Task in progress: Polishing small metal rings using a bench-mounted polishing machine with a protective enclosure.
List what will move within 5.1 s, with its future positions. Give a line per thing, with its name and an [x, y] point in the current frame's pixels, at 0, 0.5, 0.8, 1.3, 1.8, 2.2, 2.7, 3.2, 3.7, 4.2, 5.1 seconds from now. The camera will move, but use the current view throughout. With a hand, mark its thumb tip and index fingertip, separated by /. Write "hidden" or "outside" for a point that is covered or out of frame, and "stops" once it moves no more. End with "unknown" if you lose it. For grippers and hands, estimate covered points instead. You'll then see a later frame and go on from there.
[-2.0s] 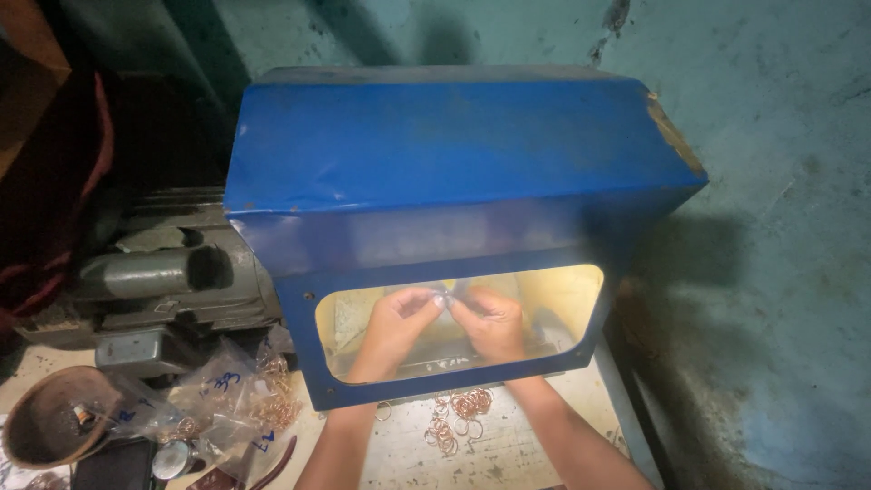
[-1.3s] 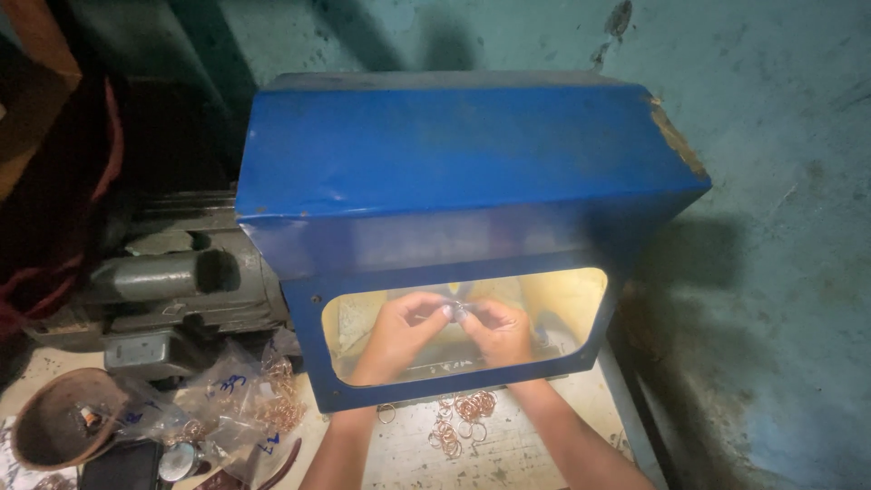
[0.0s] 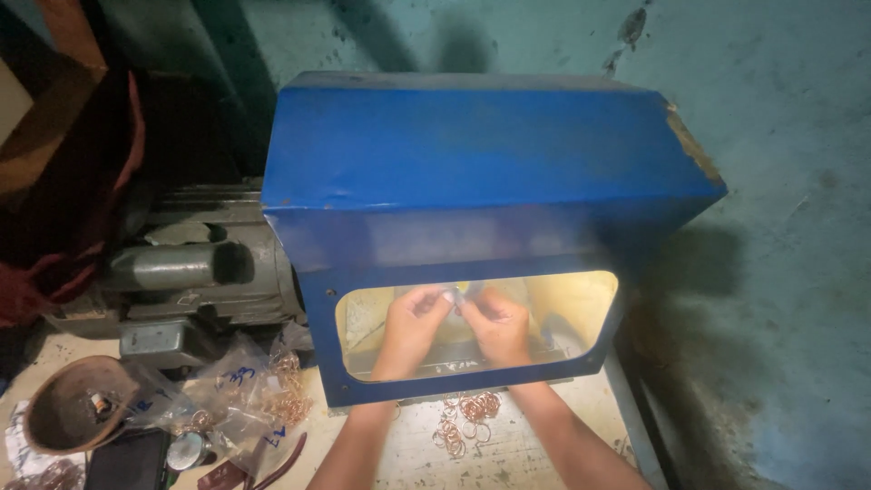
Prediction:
small metal ring: [456, 298] [465, 299] [461, 297] [450, 355] [428, 414] hidden hidden hidden hidden hidden hidden
left hand: [456, 295]/[453, 288] [462, 296]/[464, 294] [458, 292]/[461, 292] [415, 287]/[413, 280] [410, 285]/[417, 293] [407, 285]/[414, 297] [405, 281]/[393, 275] [406, 280]/[396, 275] [415, 282]/[410, 281] [449, 304]/[448, 290] [458, 294]/[460, 293]
right hand: [458, 298]/[461, 308] [466, 306]/[470, 307] [463, 303]/[470, 308] [450, 364]/[447, 365] [433, 418]/[453, 429] [416, 394]/[427, 398] [474, 429]/[480, 408] [483, 392]/[492, 397] [487, 384]/[482, 379] [450, 307]/[460, 303] [466, 300]/[471, 302]

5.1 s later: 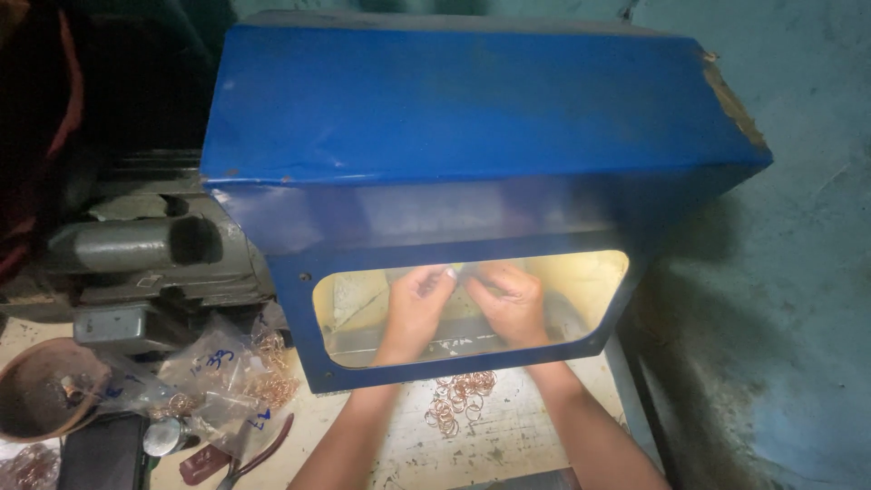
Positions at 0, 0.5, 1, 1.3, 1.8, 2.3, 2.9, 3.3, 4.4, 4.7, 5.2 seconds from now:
small metal ring: [456, 275] [451, 271] [450, 273] [449, 272] [433, 271] [447, 276] [431, 268] [450, 284] stops
left hand: [453, 270]/[454, 269] [452, 267]/[452, 267] [447, 275]/[449, 269] [445, 273]/[448, 268] [434, 275]/[433, 269] [443, 280]/[439, 275] [429, 271]/[428, 266] [446, 277]/[447, 269] [453, 272]/[452, 269] [450, 273]/[452, 271] [447, 280]/[449, 271]
right hand: [461, 276]/[466, 279] [454, 270]/[454, 284] [448, 279]/[458, 286] [447, 275]/[460, 285] [435, 347]/[433, 337] [445, 281]/[463, 280] [454, 299]/[466, 292] [442, 297]/[449, 289] [464, 281]/[472, 291] [464, 280]/[472, 297] [448, 282]/[466, 298]

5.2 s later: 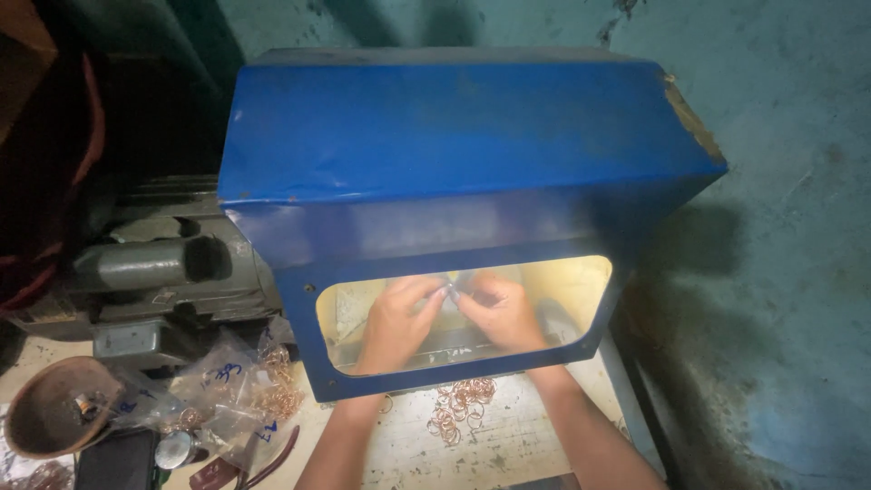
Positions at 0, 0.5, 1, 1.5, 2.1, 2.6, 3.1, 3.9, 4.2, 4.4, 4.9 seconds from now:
right hand: [446, 292]/[463, 307] [459, 290]/[467, 302] [454, 290]/[462, 302] [454, 296]/[462, 291] [457, 284]/[460, 296] [453, 283]/[456, 296] [457, 291]/[459, 297] stops

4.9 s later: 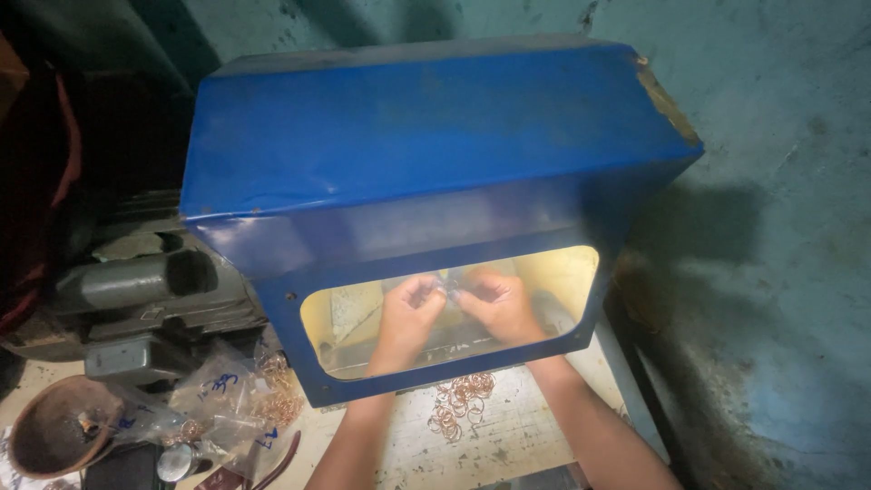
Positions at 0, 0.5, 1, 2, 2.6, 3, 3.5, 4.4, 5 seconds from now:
right hand: [451, 292]/[460, 300] [452, 285]/[460, 305] [442, 283]/[451, 299] [441, 293]/[448, 294] [446, 280]/[450, 298] [439, 279]/[446, 296] [447, 292]/[452, 293] stops

